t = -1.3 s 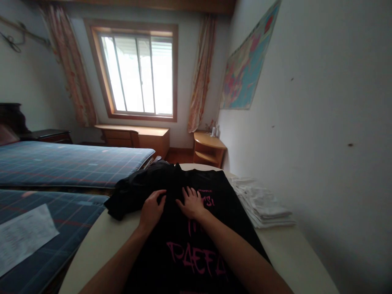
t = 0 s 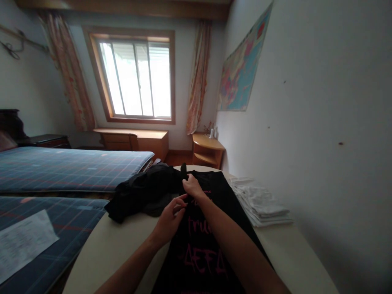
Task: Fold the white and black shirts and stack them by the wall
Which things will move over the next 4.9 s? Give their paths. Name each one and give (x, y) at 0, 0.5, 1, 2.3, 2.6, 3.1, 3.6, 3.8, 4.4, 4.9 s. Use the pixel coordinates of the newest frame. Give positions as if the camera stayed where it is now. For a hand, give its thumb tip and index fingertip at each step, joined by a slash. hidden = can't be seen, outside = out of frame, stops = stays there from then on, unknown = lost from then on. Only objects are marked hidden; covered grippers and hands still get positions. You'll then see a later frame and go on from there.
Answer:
black T-shirt with pink lettering: (208, 235) (214, 237) (212, 231) (211, 229) (213, 235) (213, 234) (214, 239) (214, 240) (208, 227) (209, 232)
left hand: (185, 209)/(185, 209) (203, 242)/(209, 221) (194, 230)/(203, 217) (198, 236)/(203, 219) (202, 250)/(211, 251) (208, 244)/(216, 239) (208, 262)/(218, 237) (206, 250)/(213, 234) (197, 219)/(203, 208) (205, 248)/(207, 227)
right hand: (185, 180)/(187, 176) (200, 189)/(198, 181) (197, 183)/(198, 177) (198, 176)/(198, 173) (200, 187)/(199, 183) (204, 184)/(200, 181) (205, 209)/(205, 197) (207, 211)/(205, 200) (201, 194)/(201, 186) (201, 214)/(203, 200)

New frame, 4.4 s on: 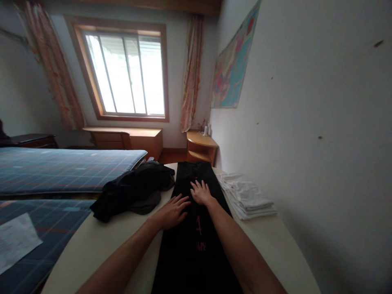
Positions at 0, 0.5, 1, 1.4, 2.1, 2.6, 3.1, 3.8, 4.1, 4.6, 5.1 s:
black T-shirt with pink lettering: (197, 222) (197, 227) (199, 236) (199, 236) (199, 235) (199, 235) (200, 233) (201, 235) (201, 236) (201, 241) (202, 242)
left hand: (186, 214)/(192, 204) (191, 243)/(195, 222) (182, 268)/(199, 268) outside outside outside (193, 278)/(202, 240) outside/(207, 253) outside/(207, 251) outside/(208, 256) outside/(208, 263)
right hand: (191, 191)/(192, 183) (190, 210)/(192, 196) (203, 241)/(196, 225) (206, 256)/(198, 237) (210, 248)/(201, 233) (214, 256)/(207, 239) (213, 261)/(206, 243) (217, 281)/(208, 258) outside/(205, 271) outside outside

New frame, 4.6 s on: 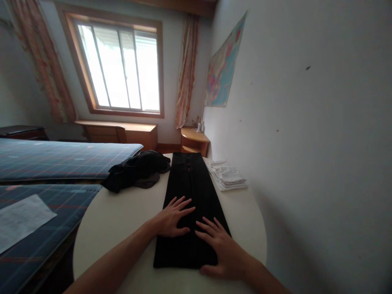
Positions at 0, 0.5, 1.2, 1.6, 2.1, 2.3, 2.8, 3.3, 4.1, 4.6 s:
black T-shirt with pink lettering: (191, 198) (192, 198) (192, 200) (191, 201) (191, 201) (192, 203) (191, 200) (189, 194) (187, 217) (187, 233)
left hand: (187, 233)/(196, 208) (185, 235)/(196, 212) (171, 270)/(184, 257) (152, 246)/(175, 242) (153, 243)/(176, 238) (151, 247)/(178, 242) (160, 205)/(171, 200) (172, 187)/(172, 180) (157, 265)/(163, 263) (170, 231)/(177, 220)
right hand: (205, 278)/(194, 234) (210, 258)/(203, 253) (206, 261)/(194, 248) (233, 257)/(206, 235) (230, 263)/(211, 245) (227, 264)/(212, 252) (219, 211)/(217, 211) (206, 184)/(205, 177) (209, 269)/(199, 262) (204, 238)/(201, 230)

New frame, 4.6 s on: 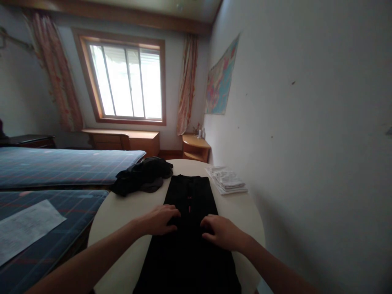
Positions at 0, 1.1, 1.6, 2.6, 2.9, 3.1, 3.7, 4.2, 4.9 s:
black T-shirt with pink lettering: (189, 233) (191, 218) (191, 205) (190, 210) (191, 206) (190, 204) (190, 202) (190, 209) (190, 224)
left hand: (174, 230)/(180, 221) (176, 186)/(181, 183) (179, 166)/(182, 164) (179, 178)/(179, 172) (172, 187)/(169, 177) (168, 200)/(164, 192) (160, 219)/(164, 209) (160, 226)/(162, 218) (167, 202)/(167, 195)
right hand: (205, 238)/(202, 230) (208, 191)/(205, 190) (204, 168)/(201, 166) (199, 178)/(198, 174) (200, 190)/(201, 183) (209, 204)/(210, 194) (222, 226)/(219, 223) (221, 229)/(218, 229) (215, 213)/(216, 211)

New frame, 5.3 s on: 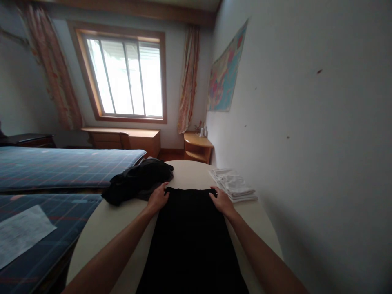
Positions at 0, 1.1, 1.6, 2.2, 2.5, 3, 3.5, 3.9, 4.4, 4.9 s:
black T-shirt with pink lettering: (192, 241) (192, 243) (193, 239) (193, 235) (193, 230) (194, 231) (194, 247) (193, 238) (193, 228) (194, 232)
left hand: (168, 193)/(168, 182) (179, 195)/(179, 188) (173, 196)/(176, 192) (172, 188)/(175, 184) (173, 180)/(177, 175) (169, 190)/(174, 184) (165, 220)/(172, 213) (174, 195)/(178, 189) (176, 183)/(178, 176) (173, 223)/(176, 226)
right hand: (211, 194)/(210, 188) (200, 195)/(202, 189) (206, 196)/(208, 194) (210, 190)/(208, 187) (214, 183)/(212, 179) (220, 191)/(216, 186) (239, 236)/(221, 217) (228, 212)/(218, 200) (213, 186)/(208, 182) (207, 191)/(208, 186)

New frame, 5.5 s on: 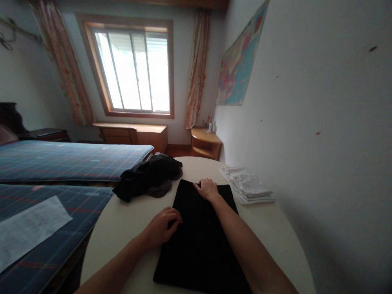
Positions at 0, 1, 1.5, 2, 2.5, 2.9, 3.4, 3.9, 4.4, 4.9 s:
black T-shirt with pink lettering: (203, 231) (206, 243) (208, 258) (208, 233) (205, 214) (208, 216) (206, 216) (206, 213) stops
left hand: (177, 222)/(182, 226) (172, 218)/(175, 211) (171, 218)/(174, 215) (173, 201)/(178, 198) (171, 192)/(176, 189) (194, 242)/(203, 225) (193, 240)/(200, 226) (192, 215)/(198, 211) (189, 222)/(202, 219) (188, 229)/(206, 224)
right hand: (194, 183)/(200, 183) (194, 204)/(200, 199) (190, 283)/(189, 274) (201, 255)/(194, 248) (195, 241)/(196, 228) (235, 213)/(231, 207) (227, 247)/(217, 219) (226, 229)/(220, 211) (233, 224)/(223, 216) (234, 208)/(232, 194)

